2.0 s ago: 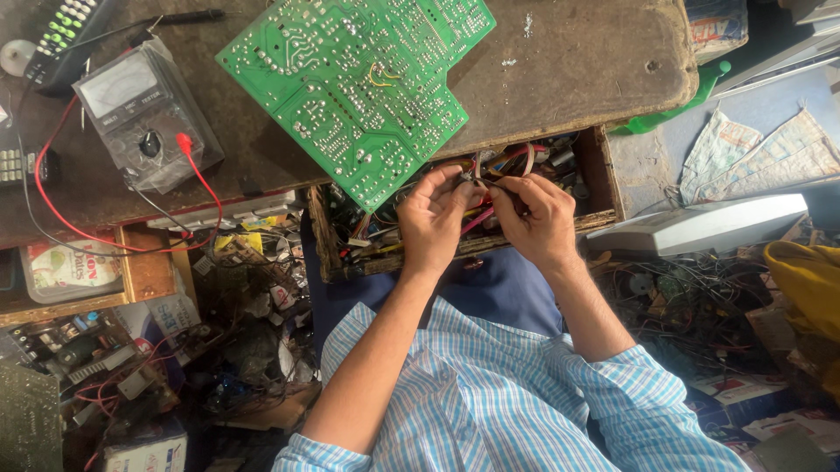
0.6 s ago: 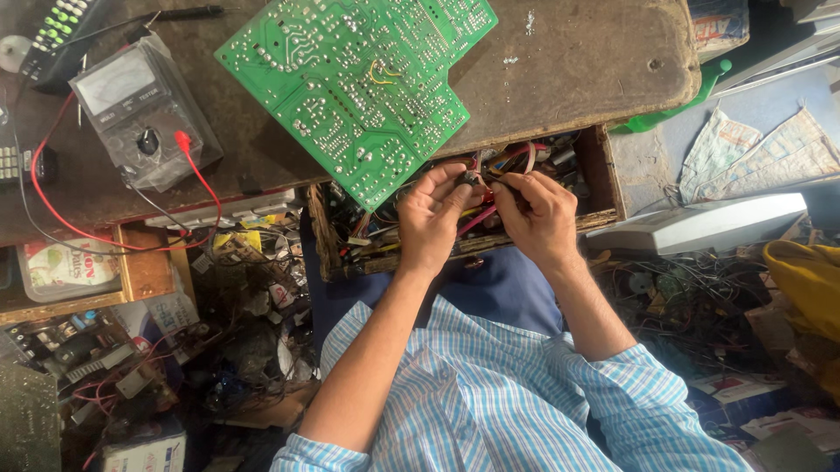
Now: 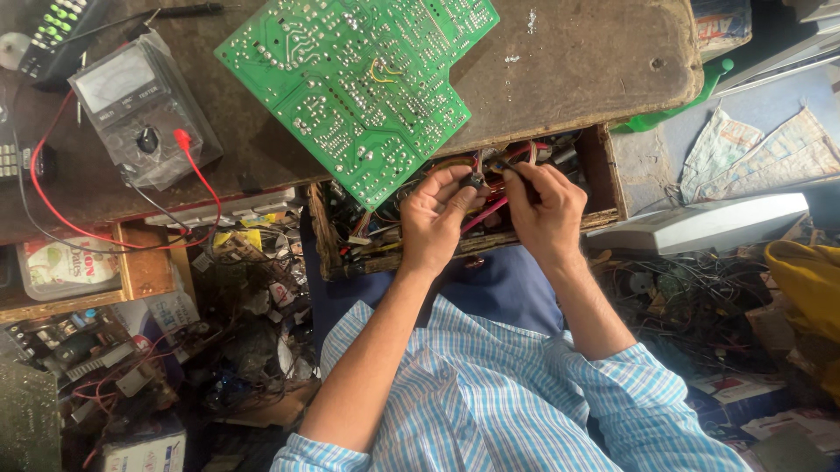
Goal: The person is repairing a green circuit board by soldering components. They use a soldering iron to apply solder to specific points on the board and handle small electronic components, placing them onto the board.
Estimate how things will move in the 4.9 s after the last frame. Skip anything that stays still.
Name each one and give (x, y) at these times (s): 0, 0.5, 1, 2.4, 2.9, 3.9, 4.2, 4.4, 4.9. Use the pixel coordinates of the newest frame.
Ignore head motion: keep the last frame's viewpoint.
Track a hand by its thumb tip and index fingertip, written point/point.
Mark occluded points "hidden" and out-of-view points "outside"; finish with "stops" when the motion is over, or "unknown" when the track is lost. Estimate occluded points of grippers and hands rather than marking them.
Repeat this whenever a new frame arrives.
flat gray metal scraper blade: (514, 172) (503, 186) (504, 181) (511, 166) (502, 175) (505, 175) (501, 179) (505, 174) (505, 173)
left hand: (472, 189)/(470, 169) (470, 187)/(468, 169) (466, 181)/(463, 159) (466, 180)/(465, 160) (466, 182)/(466, 161) (464, 178)/(462, 167) (469, 185)/(447, 155) stops

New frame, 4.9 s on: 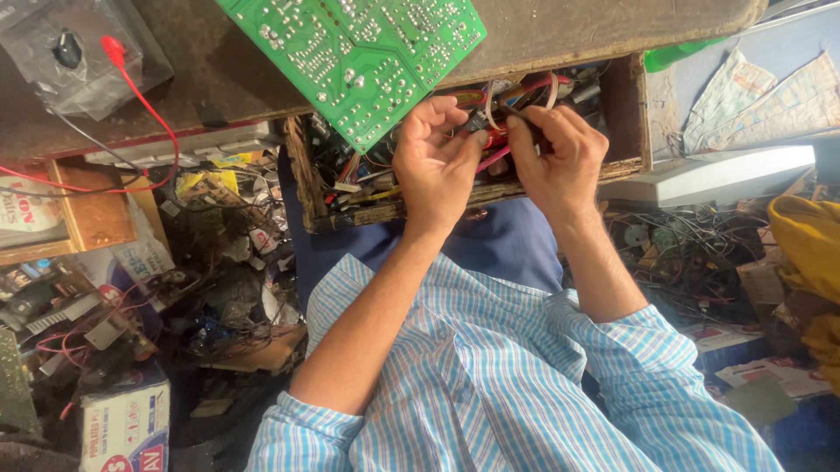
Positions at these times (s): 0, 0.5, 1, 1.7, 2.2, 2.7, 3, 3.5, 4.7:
flat gray metal scraper blade: (521, 118) (508, 128) (505, 132) (513, 125) (515, 121) stops
left hand: (480, 134)/(452, 99) (487, 136)/(453, 88) (488, 139)/(472, 102) (485, 128)/(475, 99) (484, 130)/(476, 104) (482, 131)/(477, 105) (481, 133)/(476, 106) (478, 126)/(475, 103) (474, 122)/(471, 96)
right hand: (513, 120)/(518, 116) (504, 130)/(510, 122) (499, 134)/(504, 124) (511, 127)/(515, 119) stops

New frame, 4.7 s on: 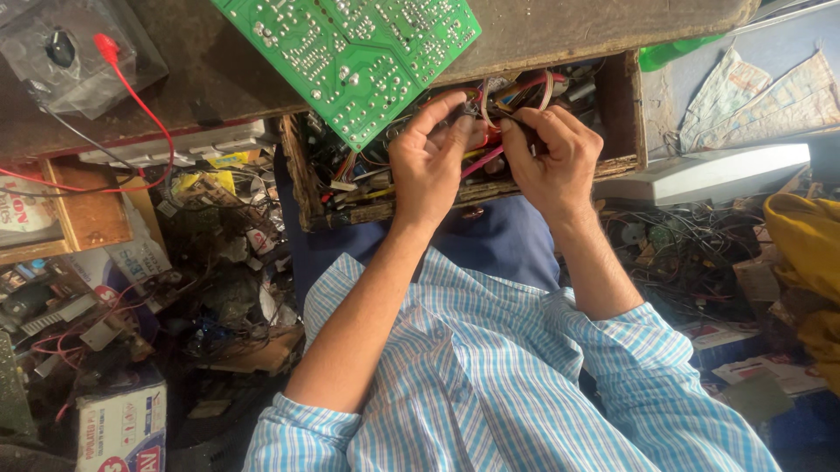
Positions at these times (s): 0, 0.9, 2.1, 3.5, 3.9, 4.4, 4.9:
small black electronic component: (466, 110) (474, 119) (479, 121) (475, 115) (476, 113) (471, 117) (471, 120)
left hand: (469, 119)/(467, 94) (477, 131)/(470, 125) (479, 134)/(473, 128) (474, 124)/(477, 100) (475, 121)/(477, 103) (474, 124)/(471, 105) (478, 133)/(466, 99)

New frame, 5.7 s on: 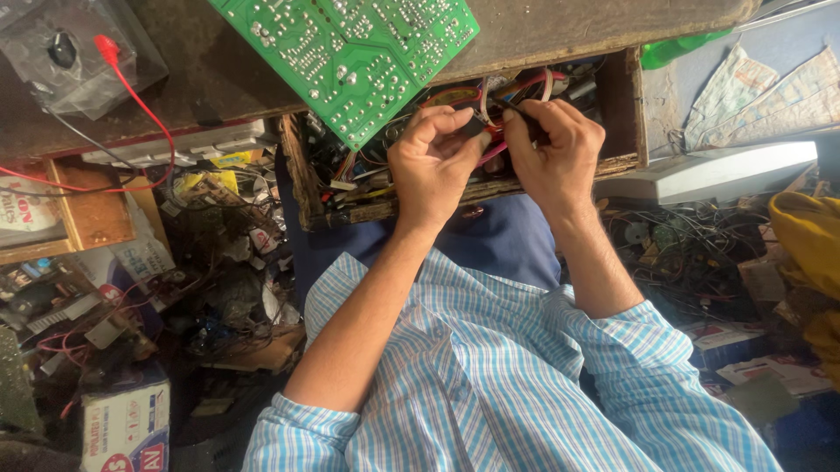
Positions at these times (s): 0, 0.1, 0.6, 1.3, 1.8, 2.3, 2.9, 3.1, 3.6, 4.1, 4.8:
flat gray metal scraper blade: (518, 111) (509, 118) (508, 122) (512, 119) (515, 116) (515, 115) (516, 111) (516, 108) (514, 116) (506, 122) (514, 112)
left hand: (482, 136)/(471, 119) (481, 132)/(468, 117) (479, 131)/(468, 118) (479, 131)/(469, 109) (464, 119)/(472, 107) (471, 120)/(482, 111) (470, 121)/(485, 115) (467, 115)/(482, 109) (472, 126)/(472, 114) (475, 132)/(466, 103) (482, 142)/(473, 122)

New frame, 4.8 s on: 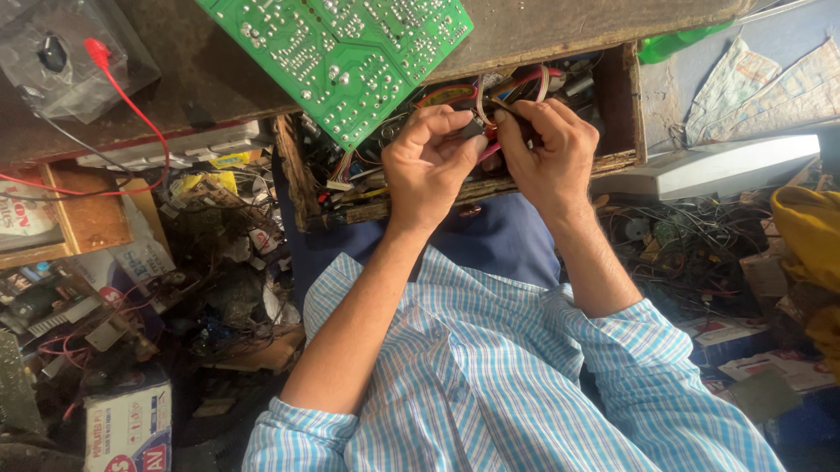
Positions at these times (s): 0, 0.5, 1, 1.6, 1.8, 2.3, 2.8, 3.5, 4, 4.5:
small black electronic component: (471, 128) (458, 116) (461, 113) (462, 113) (462, 113) (462, 112) (462, 114) (458, 107) (455, 116) (461, 120)
flat gray metal scraper blade: (509, 110) (484, 122) (484, 125) (484, 124) (484, 123) (485, 125) (484, 123) (507, 122) (505, 115) (501, 114)
left hand: (478, 141)/(468, 121) (466, 129)/(456, 96) (463, 122)/(463, 99) (464, 123)/(464, 101) (465, 124)/(465, 102) (463, 124)/(463, 101) (464, 124)/(464, 102) (459, 118)/(457, 98) (440, 108)/(455, 103) (449, 114)/(463, 111)
right hand: (503, 111)/(510, 106) (491, 128)/(492, 109) (484, 134)/(489, 111) (486, 132)/(492, 111) (486, 132)/(492, 110) (489, 132)/(493, 116) (488, 131)/(496, 112) (498, 119)/(500, 107) stops

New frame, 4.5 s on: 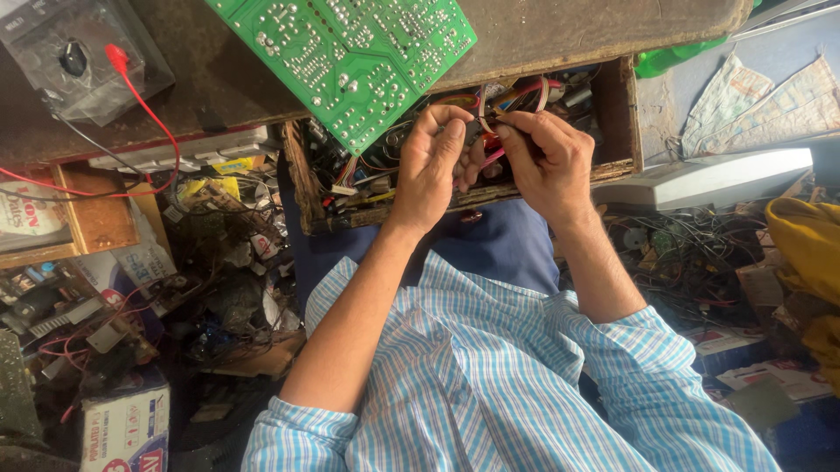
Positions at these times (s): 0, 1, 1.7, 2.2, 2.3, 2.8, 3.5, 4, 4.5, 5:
small black electronic component: (469, 130) (455, 129) (456, 132) (458, 130) (457, 131) (473, 159) (495, 199) (493, 206) (458, 233) (402, 231)
flat gray metal scraper blade: (508, 125) (605, 189) (578, 186) (582, 186) (581, 186) (534, 195) (514, 215) (508, 224) (558, 169) (531, 147)
left hand: (458, 124)/(470, 121) (439, 127)/(462, 113) (441, 127)/(462, 115) (443, 127)/(464, 115) (444, 127)/(465, 116) (478, 181)/(478, 183) (486, 201)/(492, 197) (484, 207)/(489, 202) (452, 229)/(455, 211) (386, 233)/(393, 213)
right hand: (503, 126)/(503, 115) (629, 188)/(652, 173) (594, 203)/(590, 181) (600, 202)/(585, 174) (601, 201)/(587, 173) (552, 213)/(559, 196) (530, 229)/(533, 215) (520, 233)/(518, 220) (580, 190)/(575, 168) (493, 236)/(494, 227)

